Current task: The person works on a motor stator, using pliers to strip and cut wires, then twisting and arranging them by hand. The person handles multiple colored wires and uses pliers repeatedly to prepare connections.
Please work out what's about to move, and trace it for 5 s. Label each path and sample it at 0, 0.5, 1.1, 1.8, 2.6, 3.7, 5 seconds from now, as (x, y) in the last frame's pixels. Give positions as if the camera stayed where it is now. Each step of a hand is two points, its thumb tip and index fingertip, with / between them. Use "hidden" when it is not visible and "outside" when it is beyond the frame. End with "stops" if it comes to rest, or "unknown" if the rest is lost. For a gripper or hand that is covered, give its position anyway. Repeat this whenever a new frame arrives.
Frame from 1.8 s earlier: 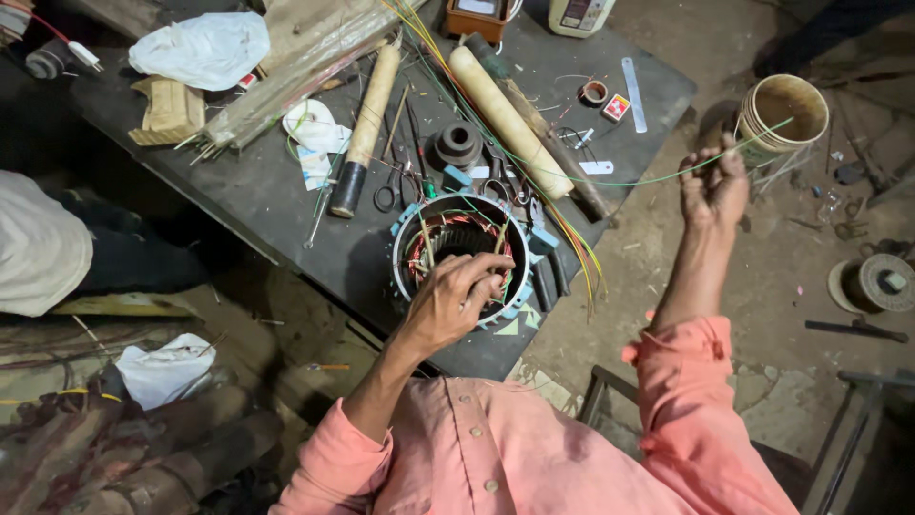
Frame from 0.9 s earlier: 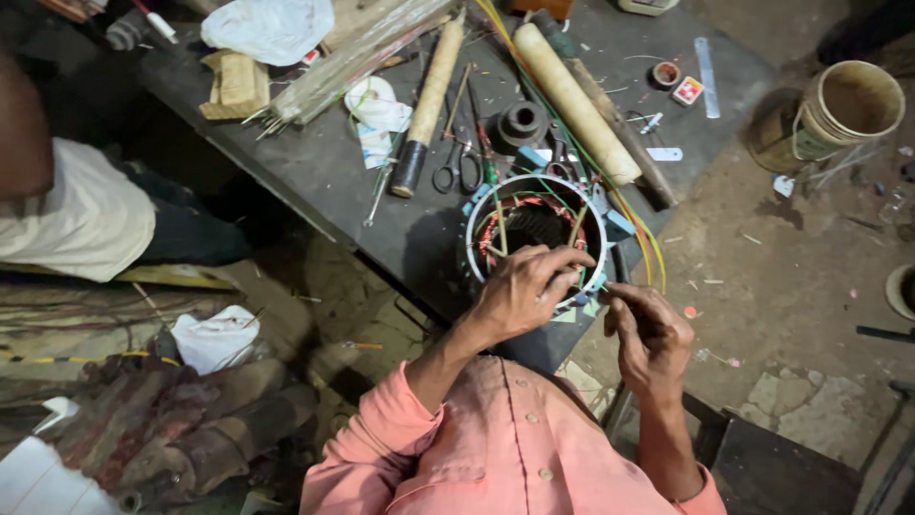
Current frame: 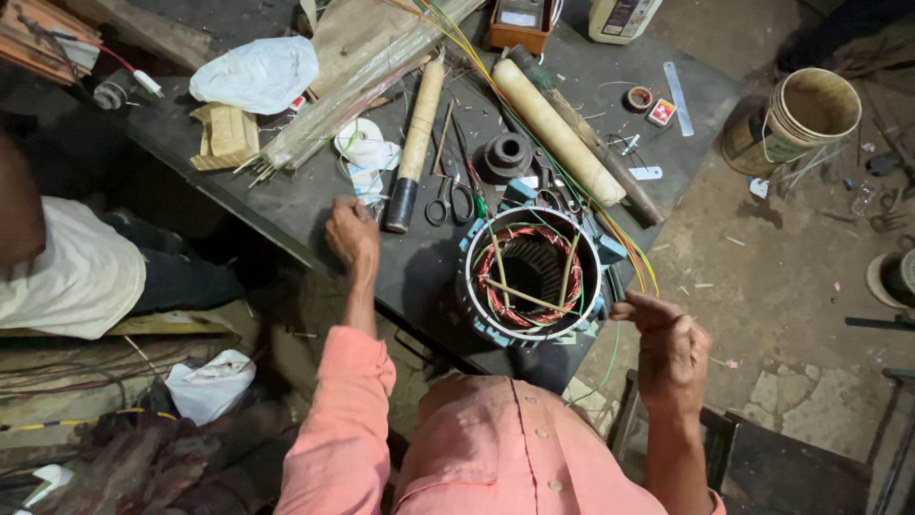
thin green wire: (618, 326) (618, 343) (587, 343) (596, 317) (581, 325) (580, 319) (582, 329)
left hand: (362, 190)/(357, 191) (354, 253)/(364, 247) (573, 351)/(569, 341) (571, 318)/(592, 298) (549, 319)/(582, 297) (562, 320)/(581, 297) (561, 322)/(583, 300)
right hand: (685, 320)/(635, 299) (664, 331)/(691, 300) (595, 356)/(592, 336) (598, 330)/(602, 319) (583, 336)/(582, 323) (581, 334)/(586, 323) (583, 335)/(594, 332)

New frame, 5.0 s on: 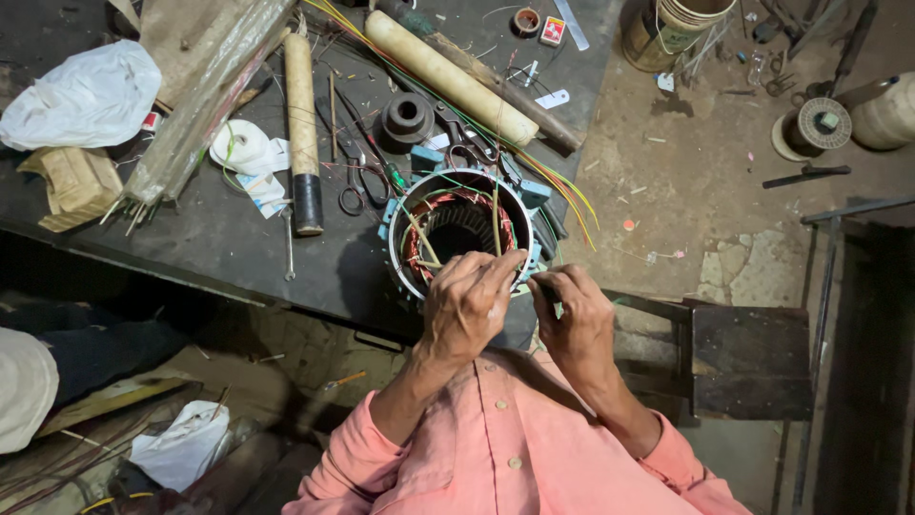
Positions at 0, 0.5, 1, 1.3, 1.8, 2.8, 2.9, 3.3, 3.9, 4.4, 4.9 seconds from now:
large metal scissors: (462, 140) (462, 140) (462, 140) (462, 140) (462, 140) (462, 140) (462, 140) (455, 139) (521, 104) (628, 64) (605, 241)
left hand: (507, 276)/(521, 249) (508, 277)/(520, 248) (506, 275)/(522, 245) (511, 273)/(517, 244) (507, 275)/(519, 246) (489, 267)/(481, 249) (486, 265)/(479, 244) (478, 256)/(469, 238) (482, 249)/(480, 234) (525, 275)/(495, 262) (519, 276)/(495, 274)
right hand: (533, 282)/(542, 275) (526, 283)/(536, 272) (529, 282)/(532, 274) (524, 279)/(530, 271) (527, 280)/(526, 274) (486, 149)/(470, 137) (469, 151)/(449, 128) (441, 125)/(416, 81) (509, 106)/(487, 87) (633, 93)/(625, 51) (629, 269)/(611, 252)

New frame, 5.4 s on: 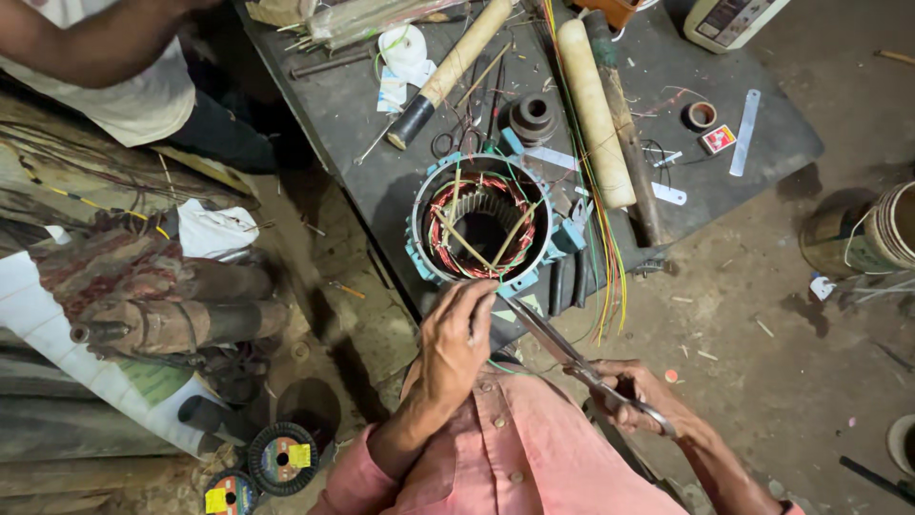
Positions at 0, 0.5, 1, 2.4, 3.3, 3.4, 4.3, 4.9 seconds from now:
thin green wire: (500, 300) (495, 292) (494, 295) (474, 259) (510, 259) (509, 258) (497, 258) (504, 259)
large metal scissors: (575, 360) (546, 338) (537, 343) (596, 272) (572, 177) stops
left hand: (489, 296)/(489, 282) (488, 298)/(486, 280) (489, 302)/(483, 285) (466, 262)/(469, 245) (489, 253)/(493, 247) (488, 254)/(492, 249) (484, 258)/(486, 255) (499, 263)/(494, 255)
right hand: (598, 418)/(573, 373) (572, 392)/(539, 342) (550, 401)/(539, 346) (584, 285)/(598, 263) (522, 288)/(512, 255) (517, 283)/(516, 257) (511, 266)/(524, 260) (512, 266)/(522, 258)

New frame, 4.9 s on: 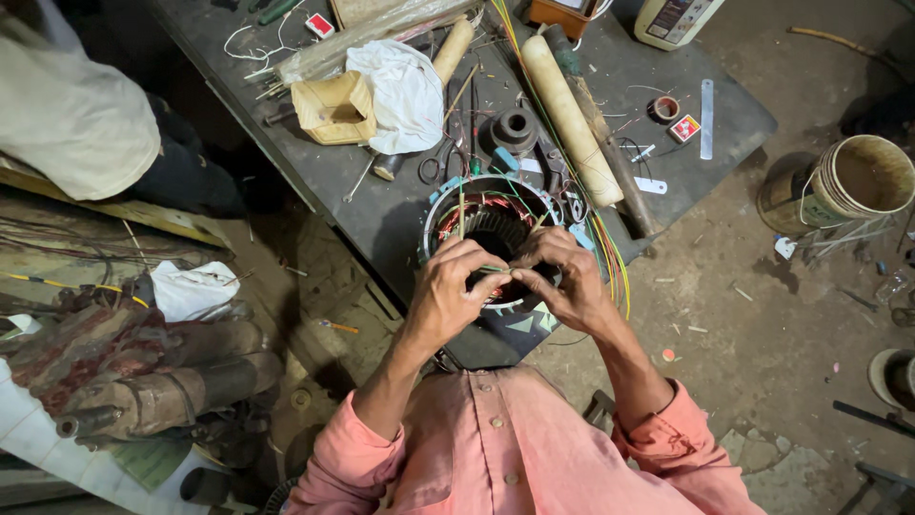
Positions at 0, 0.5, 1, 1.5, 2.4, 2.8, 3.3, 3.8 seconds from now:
thin green wire: (508, 272) (514, 272) (517, 272) (517, 280) (524, 277) (524, 278) (521, 280) (483, 279)
left hand: (504, 277)/(497, 270) (495, 275)/(500, 262) (514, 279)/(511, 269) (508, 279)/(511, 273) (511, 281)/(511, 275) (505, 274)/(508, 272) (501, 279)/(502, 276) (471, 276)/(485, 261)
right hand: (515, 277)/(523, 268) (524, 281)/(519, 265) (527, 281)/(527, 268) (524, 280)/(527, 270) (538, 286)/(542, 272) (541, 281)/(538, 269) (543, 282)/(539, 266) (534, 287)/(530, 262)

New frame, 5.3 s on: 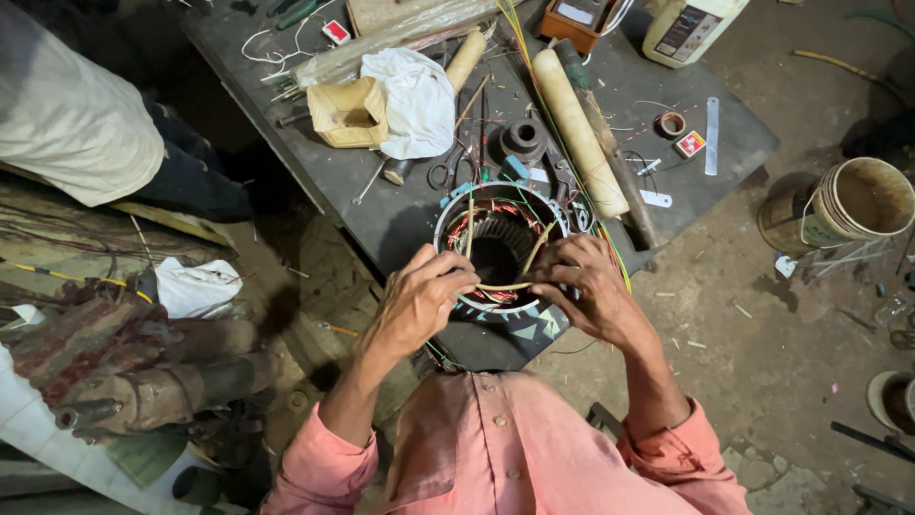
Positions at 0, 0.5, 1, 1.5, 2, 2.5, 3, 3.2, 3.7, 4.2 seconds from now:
thin green wire: (472, 289) (461, 315) (434, 343) (367, 237) (408, 267) (458, 350) (464, 336) (472, 341) (485, 337) (492, 306)
left hand: (454, 292)/(474, 282) (464, 310)/(468, 288) (462, 286)/(462, 267) (457, 274)/(442, 272) (469, 297)/(470, 284) (465, 335)/(492, 296) (461, 320)/(480, 284) (472, 324)/(481, 300) (481, 329)/(473, 324) (394, 228)/(398, 206)
right hand: (533, 295)/(533, 279) (529, 341)/(529, 293) (537, 308)/(534, 295) (532, 300)/(521, 291) (514, 358)/(513, 298) (508, 375)/(506, 296) (551, 300)/(544, 289) (534, 298)/(526, 287) (528, 296)/(525, 287) (606, 245)/(612, 231)

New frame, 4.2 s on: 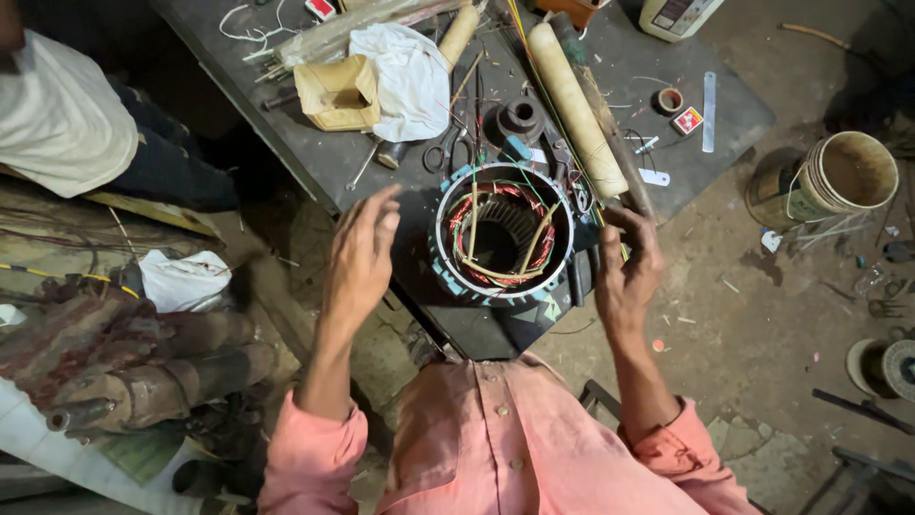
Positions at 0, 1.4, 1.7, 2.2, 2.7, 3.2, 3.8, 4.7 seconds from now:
motor stator with copper windings: (503, 232) (503, 246) (512, 243) (510, 239) (509, 246) (506, 242) (521, 233) (522, 234)
left hand: (391, 214)/(394, 190) (401, 206)/(429, 212) (416, 245)/(435, 244) (402, 180)/(423, 170) (418, 173)/(438, 180) (407, 259)/(420, 239) (412, 305)/(418, 297) (267, 300)/(293, 284)
right hand: (607, 226)/(612, 211) (555, 178)/(537, 146) (523, 164)/(500, 140) (565, 245)/(574, 209) (562, 256)/(575, 224) (555, 215)/(555, 179) (480, 297)/(476, 279) (483, 278)/(487, 271)

